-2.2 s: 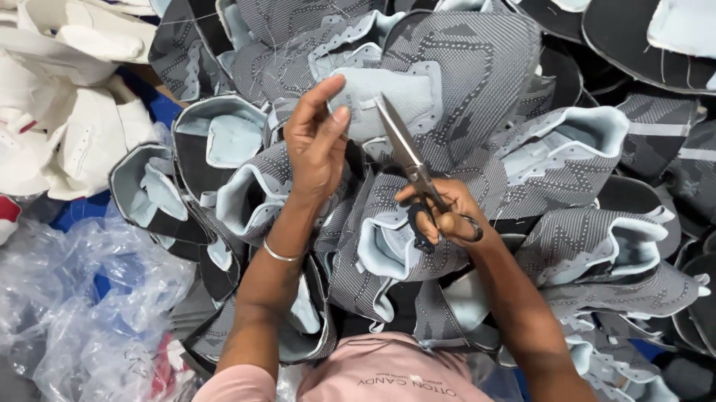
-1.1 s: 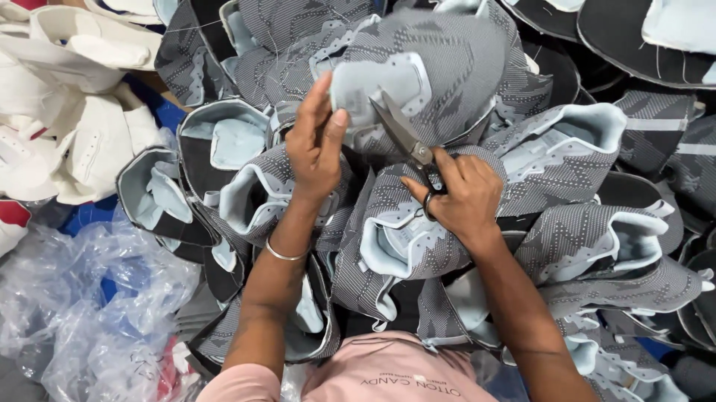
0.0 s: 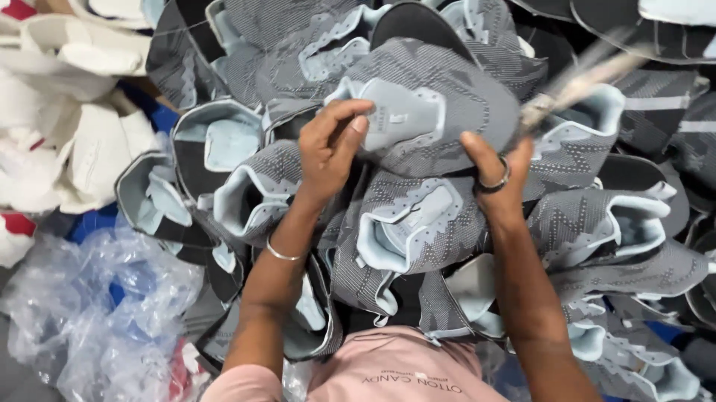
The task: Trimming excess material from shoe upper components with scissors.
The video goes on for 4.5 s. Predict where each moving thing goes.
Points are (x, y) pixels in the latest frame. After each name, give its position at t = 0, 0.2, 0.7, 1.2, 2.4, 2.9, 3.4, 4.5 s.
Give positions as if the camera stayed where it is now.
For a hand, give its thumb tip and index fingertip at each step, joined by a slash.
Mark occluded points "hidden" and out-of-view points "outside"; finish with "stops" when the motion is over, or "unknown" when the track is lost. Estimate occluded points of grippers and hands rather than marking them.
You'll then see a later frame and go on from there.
large metal scissors: (537, 109) (517, 105) (504, 112) (524, 104) (518, 107) (503, 103) (452, 190) (470, 188)
grey knit shoe upper: (420, 112) (408, 112) (400, 127) (425, 110) (404, 182) (393, 125) (408, 132) (405, 127)
left hand: (354, 116)/(359, 103) (297, 83)/(289, 60) (363, 139)/(357, 143) (385, 128)/(380, 111) (364, 121)/(379, 141) (399, 131)/(395, 91) (404, 144)/(403, 141) (412, 137)/(408, 136)
right hand: (469, 137)/(480, 106) (459, 140)/(462, 103) (446, 159)/(451, 110) (476, 136)/(481, 89) (505, 164)/(471, 112) (445, 132)/(451, 113) (471, 203)/(450, 210) (498, 207)/(467, 221)

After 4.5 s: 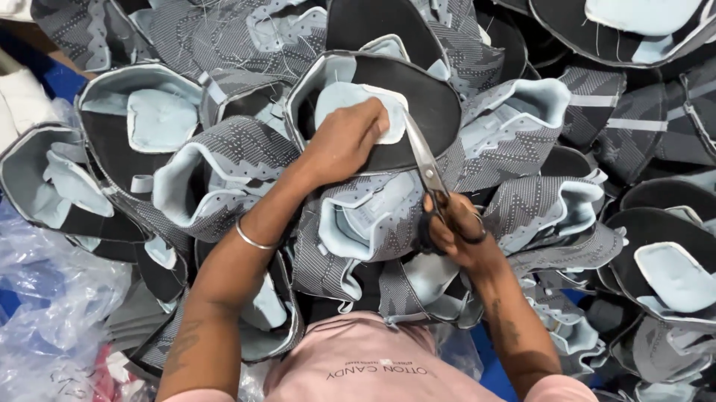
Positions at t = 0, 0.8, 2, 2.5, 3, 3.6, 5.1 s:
large metal scissors: (432, 179) (418, 179) (415, 160) (405, 140) (404, 142) (438, 161) (401, 167)
grey knit shoe upper: (375, 112) (367, 109) (379, 102) (355, 90) (362, 92) (372, 102) (387, 103)
left hand: (382, 124)/(377, 122) (338, 89)/(331, 62) (325, 85)/(332, 57) (330, 79)/(352, 61) (325, 79)/(348, 59) (342, 105)/(356, 62) (340, 80)/(344, 91)
right hand: (459, 199)/(427, 211) (430, 200)/(410, 206) (410, 192)/(429, 171) (399, 169)/(424, 157) (404, 165)/(426, 160) (409, 209)/(422, 197) (441, 185)/(396, 203)

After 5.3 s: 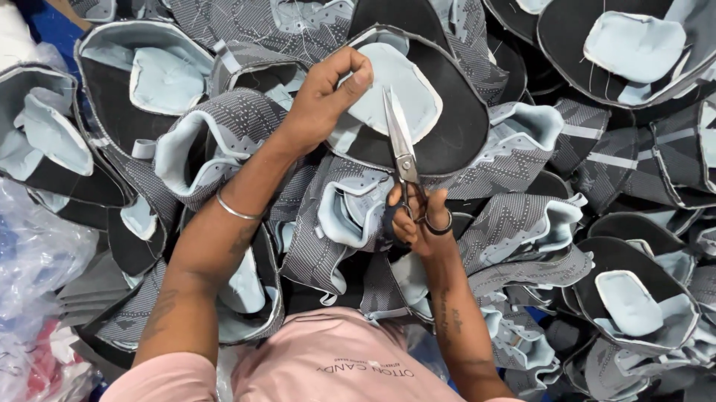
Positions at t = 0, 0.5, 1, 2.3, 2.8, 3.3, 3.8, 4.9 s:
large metal scissors: (406, 168) (421, 178) (401, 156) (462, 90) (520, 90) (504, 99) (519, 132) (504, 105)
grey knit shoe upper: (405, 103) (404, 106) (389, 100) (379, 114) (398, 112) (382, 95) (350, 66) (423, 80)
left hand: (369, 73)/(367, 83) (367, 71)/(363, 80) (367, 65)/(361, 66) (401, 123)/(397, 88) (395, 203)/(414, 114) (339, 77)/(346, 65) (271, 43)/(282, 15) (395, 152)/(408, 114)
right hand: (444, 192)/(393, 201) (400, 228)/(401, 209) (399, 192)/(418, 173) (428, 106)/(449, 103) (474, 110)/(486, 102) (469, 135)/(466, 99) (448, 127)/(483, 107) (454, 132)/(459, 99)

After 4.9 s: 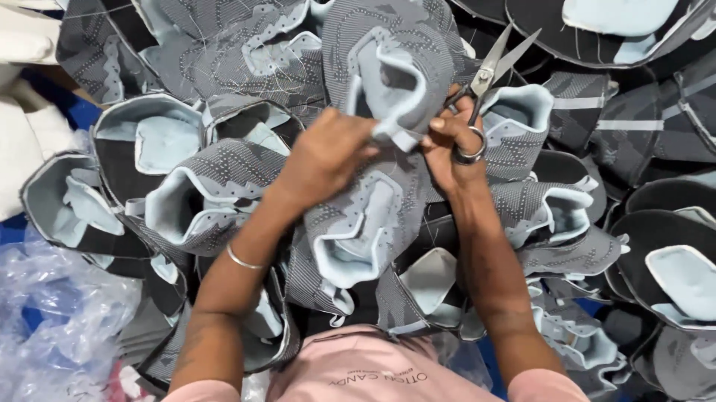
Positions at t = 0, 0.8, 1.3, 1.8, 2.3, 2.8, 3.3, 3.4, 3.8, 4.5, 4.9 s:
large metal scissors: (482, 80) (395, 127) (382, 142) (397, 132) (382, 129) (455, 126) (406, 132) (449, 134) (429, 115) (452, 108) (411, 121)
grey knit shoe upper: (386, 78) (274, 46) (292, 42) (303, 51) (303, 53) (363, 78) (310, 56) (345, 78) (285, 46) (398, 87) (346, 60)
left hand: (373, 156)/(371, 117) (277, 107)/(283, 96) (306, 122)/(317, 117) (318, 135)/(327, 119) (298, 126)/(319, 123) (354, 163)/(354, 162) (311, 128)/(328, 132) (338, 150)/(344, 150) (251, 116)/(288, 109) (378, 184)/(351, 144) (352, 147)/(333, 116)
right hand: (436, 120)/(435, 85) (373, 158)/(405, 119) (364, 187)/(386, 137) (365, 148)/(393, 127) (382, 141)/(406, 125) (402, 142)/(422, 126) (378, 149)/(408, 124) (385, 151)/(407, 126) (403, 138)/(418, 132) (403, 157)/(413, 120) (389, 143)/(426, 111)

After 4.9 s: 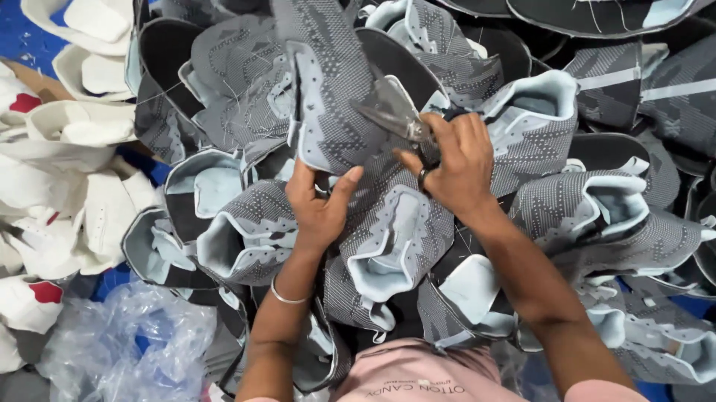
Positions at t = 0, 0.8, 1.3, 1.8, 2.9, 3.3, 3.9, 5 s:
large metal scissors: (414, 132) (457, 95) (484, 74) hidden (441, 118) (518, 67) (490, 71) (432, 201)
grey knit shoe upper: (333, 95) (313, 98) (385, 145) hidden hidden hidden hidden hidden
grey knit shoe upper: (403, 76) (403, 76) (403, 76) (403, 76) (178, 63) (410, 93) (393, 115) (402, 125)
left hand: (354, 169)/(333, 145) (240, 152)/(272, 160) (323, 131)/(300, 88) unknown
right hand: (398, 156)/(424, 120) (428, 123)/(431, 118) (432, 136)/(431, 87) (450, 100)/(442, 100) (405, 161)/(416, 121) (454, 113)/(476, 78) (441, 119)/(462, 80) (478, 205)/(427, 229)

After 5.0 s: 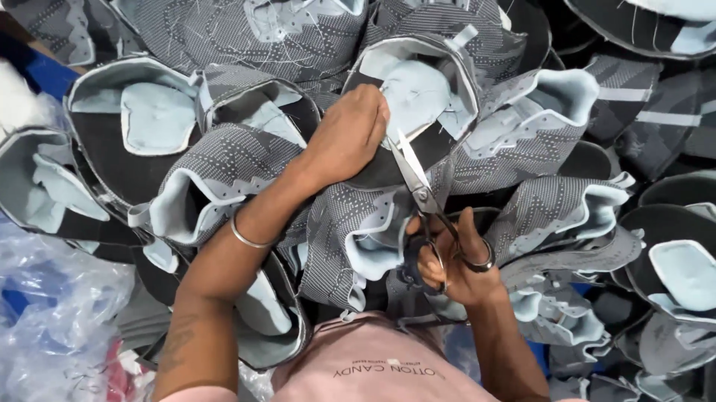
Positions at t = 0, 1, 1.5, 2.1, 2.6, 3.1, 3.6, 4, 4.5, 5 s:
large metal scissors: (424, 199) (424, 194) (420, 190) (435, 204) (441, 198) (446, 148) (439, 151) (458, 172) (457, 169) (454, 167)
grey knit shoe upper: (408, 106) (417, 109) (415, 109) (407, 113) (417, 99) (420, 104) (412, 101) (412, 99) (421, 97) (418, 95)
left hand: (387, 113)/(378, 112) (372, 131)/(378, 116) (367, 131)/(366, 126) (361, 92)/(362, 69) (412, 94)/(407, 89) (416, 97)/(409, 91) (412, 92)/(405, 91) (400, 87)/(406, 68) (401, 89)/(399, 61) (386, 79)/(377, 62)
right hand: (472, 214)/(413, 226) (466, 195)/(414, 218) (464, 192)/(413, 214) (457, 222)/(425, 228) (442, 232)/(429, 230) (469, 169)/(439, 185) (475, 165)/(441, 189) (454, 204)/(447, 205) (450, 196)/(444, 199) (452, 193)/(442, 195)

